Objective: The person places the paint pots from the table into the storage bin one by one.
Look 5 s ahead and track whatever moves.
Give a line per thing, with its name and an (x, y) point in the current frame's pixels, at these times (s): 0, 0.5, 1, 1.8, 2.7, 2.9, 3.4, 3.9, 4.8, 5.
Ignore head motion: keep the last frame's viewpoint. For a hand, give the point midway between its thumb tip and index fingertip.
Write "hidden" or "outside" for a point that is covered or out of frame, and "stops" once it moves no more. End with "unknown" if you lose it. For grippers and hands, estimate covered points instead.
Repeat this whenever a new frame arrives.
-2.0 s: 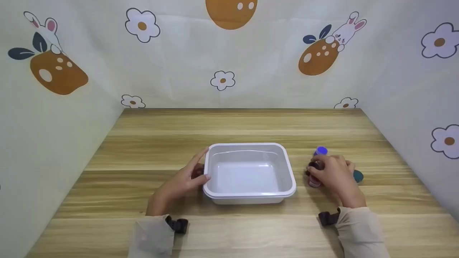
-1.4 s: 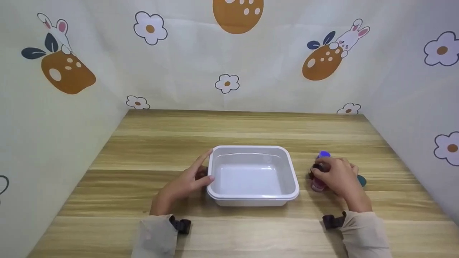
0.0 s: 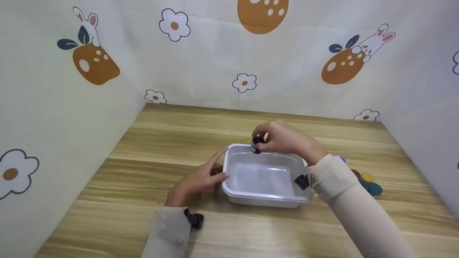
black paint pot: (257, 144) (241, 158) (239, 167) stops
right hand: (252, 146) (237, 160) (236, 168) (237, 158) (332, 152) (335, 160) (332, 171) (331, 180) (326, 189) (326, 188)

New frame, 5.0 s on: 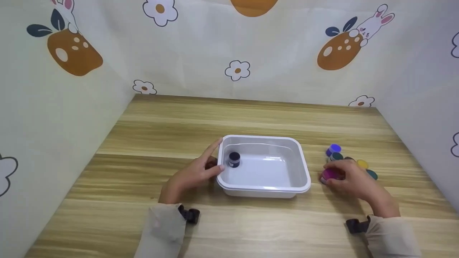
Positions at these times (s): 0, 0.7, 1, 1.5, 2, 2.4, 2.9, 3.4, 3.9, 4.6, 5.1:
magenta paint pot: (328, 176) (325, 157) (311, 145) (275, 136) (252, 143) (249, 146) (248, 151) (246, 156) stops
right hand: (322, 177) (321, 159) (307, 148) (270, 141) (247, 147) (245, 150) (242, 157) (242, 162) (241, 163) (248, 147) (291, 129)

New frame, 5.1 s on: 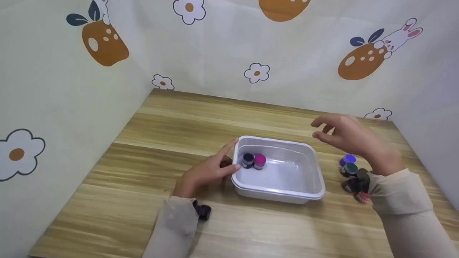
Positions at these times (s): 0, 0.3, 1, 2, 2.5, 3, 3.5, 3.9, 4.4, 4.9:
orange-brown paint pot: (355, 183) (355, 183) (355, 183) (356, 183) (355, 183) (354, 182) (354, 176) (351, 163) (328, 147) (300, 151)
right hand: (309, 135) (340, 142) (354, 172) (347, 184) (346, 184) (345, 183) (345, 178) (343, 166) (322, 151) (295, 156)

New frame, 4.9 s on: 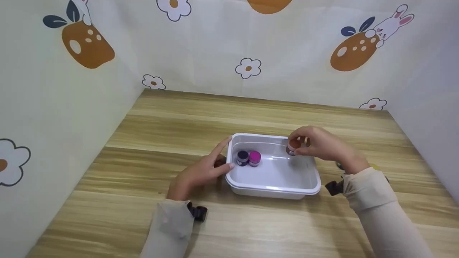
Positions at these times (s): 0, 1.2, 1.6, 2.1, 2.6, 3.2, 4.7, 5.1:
orange-brown paint pot: (293, 146) (272, 162) (270, 160) stops
dark green paint pot: (345, 162) (345, 162) (345, 162) (345, 162) (345, 162) (345, 162) (351, 157) (341, 151)
right hand: (289, 151) (270, 159) (269, 162) (289, 150) (349, 154) (351, 161) (350, 157) (338, 150)

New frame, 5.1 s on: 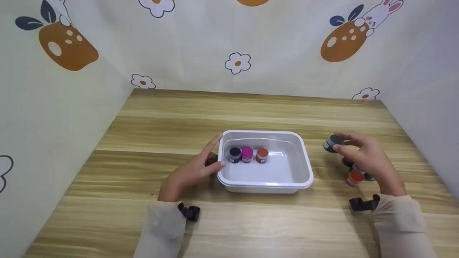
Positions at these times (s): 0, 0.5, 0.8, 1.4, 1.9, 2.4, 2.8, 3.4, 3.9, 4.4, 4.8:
dark green paint pot: (333, 143) (289, 145) (279, 149) (276, 154) stops
blue paint pot: (336, 145) (336, 145) (336, 145) (336, 145) (336, 145) (336, 145) (336, 145) (336, 145) (337, 146) (336, 144) (328, 137)
right hand: (331, 143) (287, 147) (276, 151) (273, 157) (275, 152) (332, 136) (340, 139) (336, 142) (334, 145) (334, 142) (326, 137)

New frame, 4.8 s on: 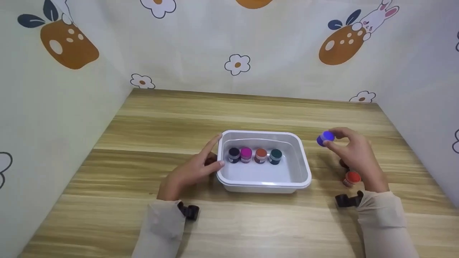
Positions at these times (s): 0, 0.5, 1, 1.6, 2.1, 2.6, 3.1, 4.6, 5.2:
blue paint pot: (326, 138) (284, 145) (240, 160) (233, 167) stops
teal paint pot: (369, 173) (369, 173) (369, 173) (369, 173) (369, 173) (369, 173) hidden (377, 171) (337, 151)
right hand: (324, 138) (281, 146) (236, 164) (230, 169) (236, 161) (317, 140) (355, 152) (372, 169) (332, 152)

